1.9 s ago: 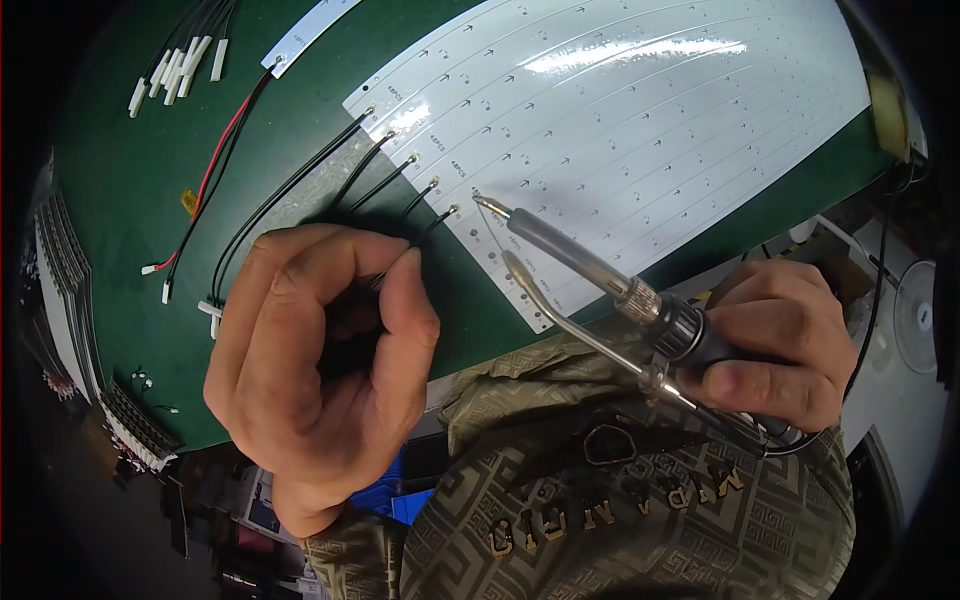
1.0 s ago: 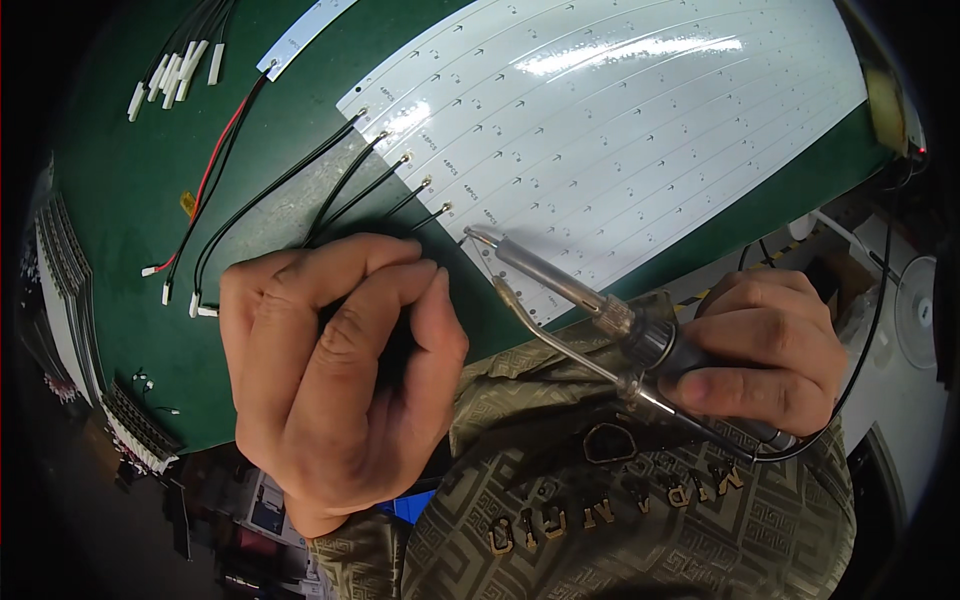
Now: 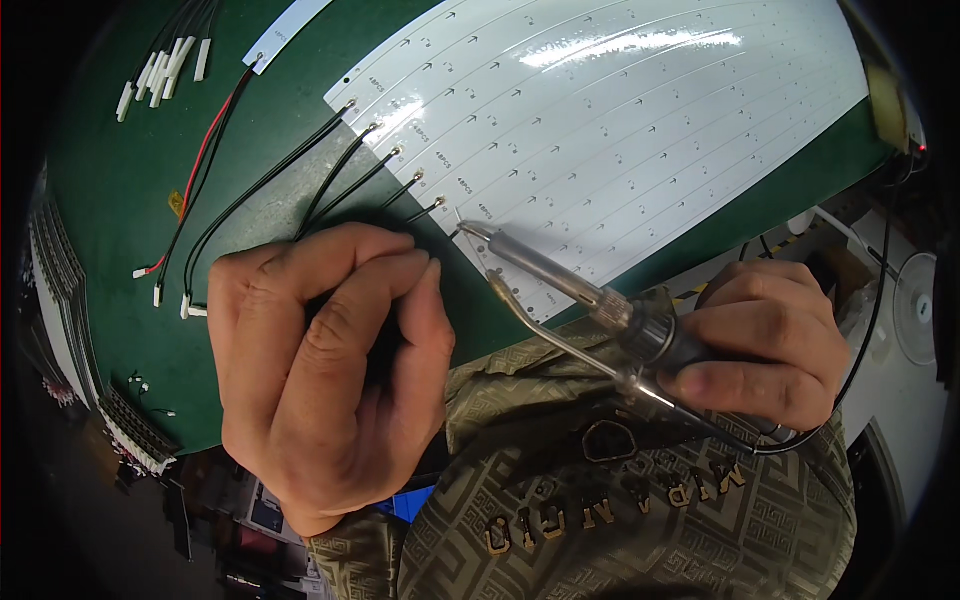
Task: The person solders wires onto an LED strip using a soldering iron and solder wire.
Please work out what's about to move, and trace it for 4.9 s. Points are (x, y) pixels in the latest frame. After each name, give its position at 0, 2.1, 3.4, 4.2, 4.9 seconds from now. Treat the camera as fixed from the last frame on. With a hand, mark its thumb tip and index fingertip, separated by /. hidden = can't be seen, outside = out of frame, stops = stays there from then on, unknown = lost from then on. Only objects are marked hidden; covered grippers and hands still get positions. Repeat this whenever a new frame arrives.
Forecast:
soldering iron with solder feed tube: (639, 327) (756, 235) (830, 38) (765, 50) (695, 328)
few black wires with white connectors: hidden hidden outside (631, 171) (407, 263)
right hand: (662, 379)/(680, 386) (700, 304)/(705, 246) (741, 125)/(791, 53) (708, 188)/(751, 171) (715, 381)/(724, 375)

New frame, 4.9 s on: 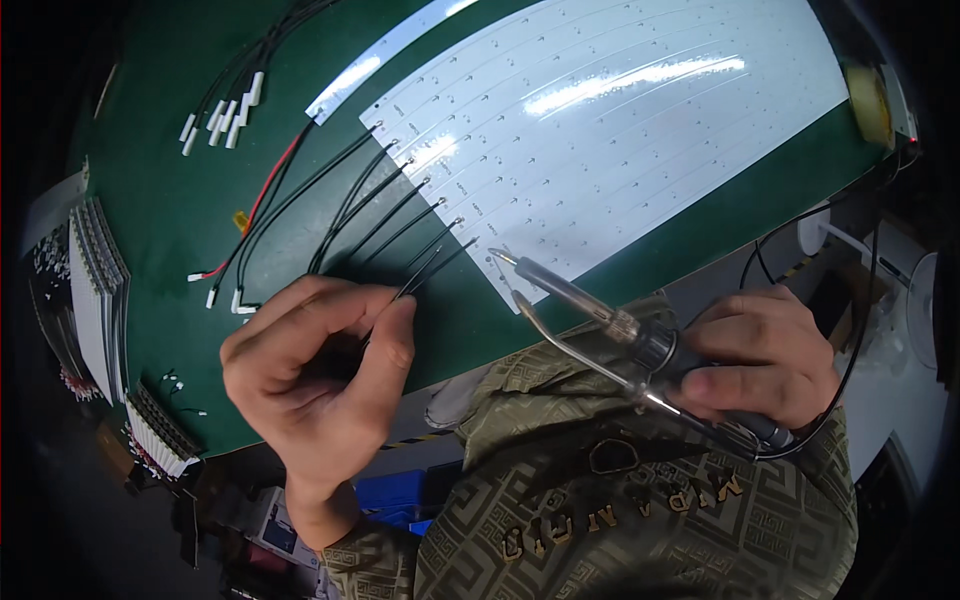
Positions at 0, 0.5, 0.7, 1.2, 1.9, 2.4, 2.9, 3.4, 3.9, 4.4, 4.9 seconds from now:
soldering iron with solder feed tube: (648, 342) (628, 328) (624, 330) (623, 326) (620, 325) (618, 324) (619, 325) (664, 322) (658, 254) (640, 344) (619, 338)
few black wires with white connectors: (408, 291) (401, 302) (399, 301) (399, 303) (401, 300) (400, 299) (400, 299) (401, 299) (277, 327) (439, 292) (438, 292)
right hand: (674, 390)/(672, 381) (650, 368)/(647, 367) (648, 372)/(648, 370) (641, 376)/(648, 370) (646, 368)/(645, 367) (650, 375)/(648, 368) (646, 369)/(648, 364) (672, 379)/(689, 372) (671, 323)/(690, 301) (664, 384)/(666, 379) (653, 381)/(650, 377)

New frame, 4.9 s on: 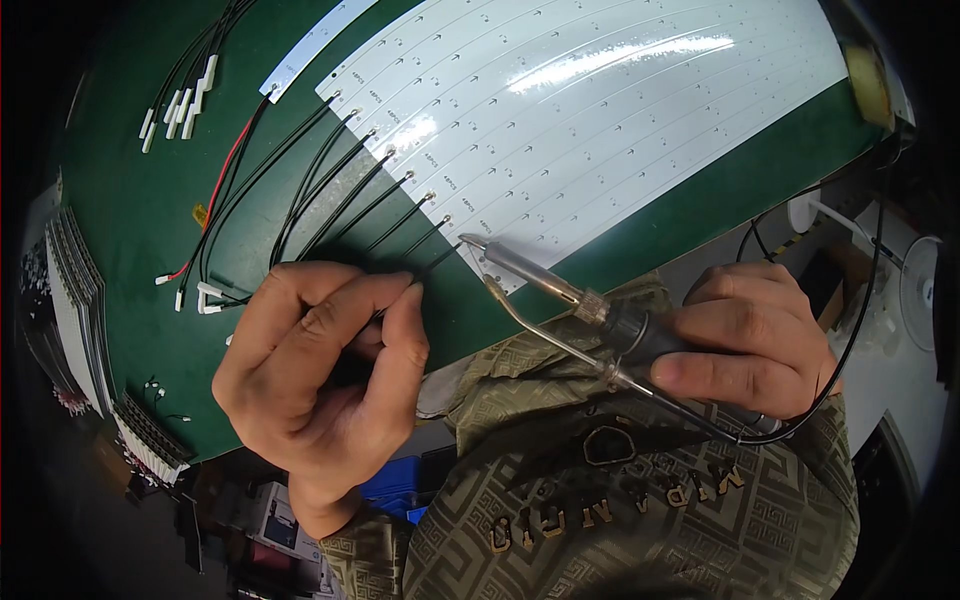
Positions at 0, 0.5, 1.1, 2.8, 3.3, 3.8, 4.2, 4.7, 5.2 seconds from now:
soldering iron with solder feed tube: (621, 324) (620, 326) (662, 331) (637, 337) (648, 345) (693, 267) (692, 218) (739, 219) (747, 280)
few black wires with white connectors: (415, 279) (414, 278) (413, 276) (456, 278) (455, 277) (459, 279) (350, 296) stops
black wire with white connector: hidden hidden hidden hidden hidden hidden hidden (163, 34) (208, 66)
right hand: (658, 371)/(657, 369) (661, 373)/(657, 370) (681, 380)/(680, 378) (669, 375)/(666, 379) (672, 377)/(677, 382) (673, 310)/(674, 315) (672, 262)/(671, 260) (716, 284)/(731, 275) (736, 347)/(764, 340)

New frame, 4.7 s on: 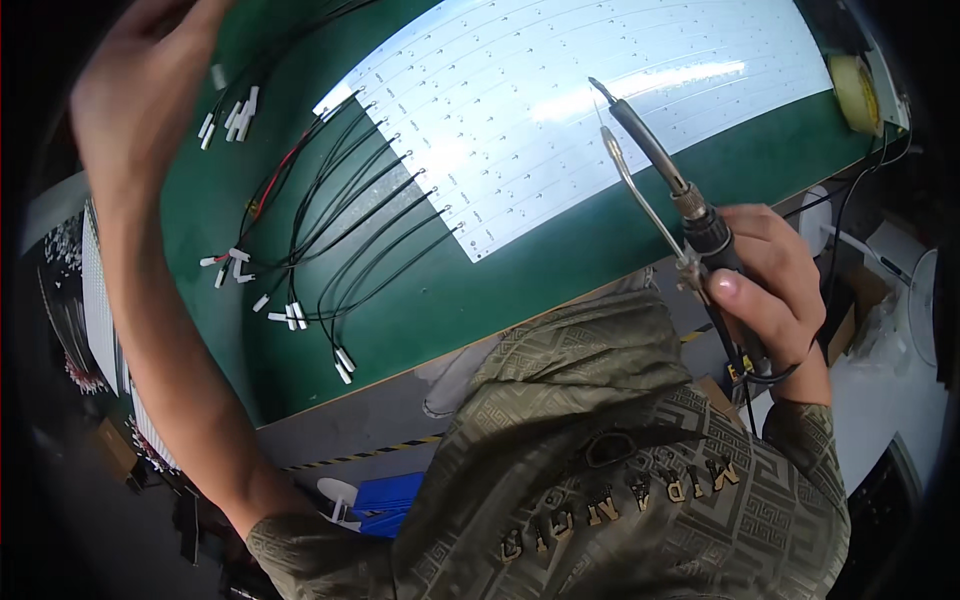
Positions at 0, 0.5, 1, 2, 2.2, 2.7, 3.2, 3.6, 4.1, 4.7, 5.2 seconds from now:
soldering iron with solder feed tube: (703, 229) (710, 282) (629, 335) (609, 330) (609, 330) (612, 330) (695, 241) (722, 159) (867, 190) (877, 254) (895, 281)
white LED strip panel: (597, 97) (597, 97) (597, 97) (597, 97) (597, 97) (597, 97) (597, 97) (597, 97) (597, 97) outside outside
black wire with white connector: (221, 52) (279, 96) (445, 274) (446, 274) (446, 273) (448, 273) (450, 272) (397, 334) (363, 315) hidden hidden
left hand: outside (259, 191)/(273, 126) (425, 301)/(435, 278) unknown
right hand: (688, 289)/(693, 276) (707, 344)/(723, 330) (652, 380)/(653, 372) (639, 372)/(635, 364) (639, 371)/(637, 364) (641, 372)/(638, 363) (697, 310)/(722, 301) (697, 227)/(682, 235) (805, 212)/(829, 208) (829, 249)/(859, 276) (861, 268)/(875, 262)

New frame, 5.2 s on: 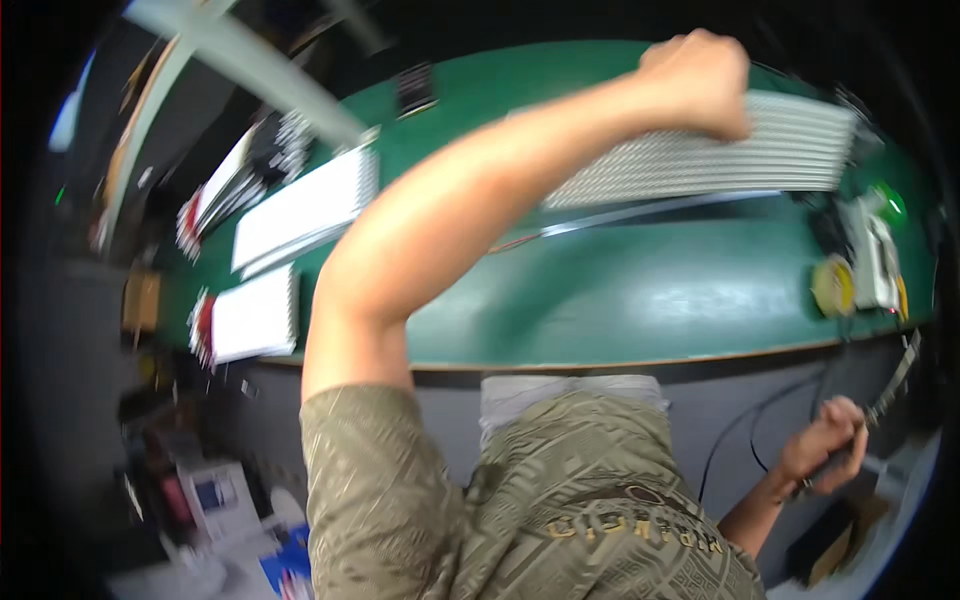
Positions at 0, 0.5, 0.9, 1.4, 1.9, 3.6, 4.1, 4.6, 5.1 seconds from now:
soldering iron with solder feed tube: (867, 420) (799, 288) (775, 284) (777, 286) (765, 284) (864, 425) (850, 429) (818, 389) (708, 299)
white LED strip panel: (682, 150) (193, 232) (231, 321) (249, 318) stops
white LED strip panel: (305, 210) (305, 210) (305, 210) (305, 210) (314, 202) (693, 351) (687, 260) (710, 272) (698, 284)
left hand: (713, 131)/(706, 111) (155, 190)/(174, 225) (218, 277)/(208, 308) (237, 280)/(229, 293) (293, 248)/(306, 177) (782, 313)/(735, 278) (740, 187)/(720, 214) (741, 221)/(730, 222) (570, 188)/(557, 159)
right hand: (841, 418)/(850, 409) (788, 310)/(800, 291) (765, 298)/(772, 278) (763, 308)/(771, 287) (751, 310)/(756, 286) (830, 425)/(848, 430) (815, 430)/(842, 443) (791, 411)/(812, 408) (691, 339)/(686, 319)

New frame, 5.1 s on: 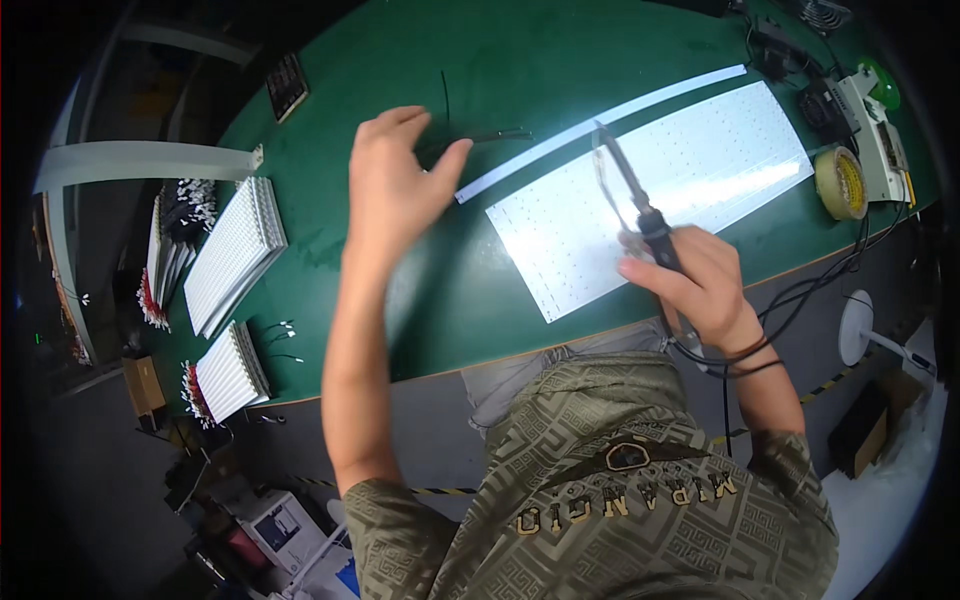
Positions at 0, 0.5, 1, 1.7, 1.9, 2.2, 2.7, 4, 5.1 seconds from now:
soldering iron with solder feed tube: (653, 226) (652, 162) (591, 110) (594, 85) (580, 101) (592, 95) (580, 95) (573, 276) (580, 280)
bunch of black wires with white connectors: (458, 141) (468, 139) (432, 111) (518, 152) (541, 149) (551, 137) (537, 166) (472, 247) (474, 246)
left hand: (461, 142)/(439, 114) (453, 151)/(448, 145) (424, 134)/(429, 126) (502, 163)/(501, 145) (525, 163)/(521, 147) (538, 154)/(532, 137) (524, 186)/(517, 173) (467, 254)/(460, 248) (470, 258)/(462, 246)
right hand: (644, 273)/(628, 258) (648, 220)/(617, 198) (608, 163)/(564, 134) (606, 159)/(567, 125) (593, 172)/(562, 141) (599, 170)/(569, 134) (575, 179)/(551, 141) (583, 308)/(585, 291) (587, 308)/(592, 293)

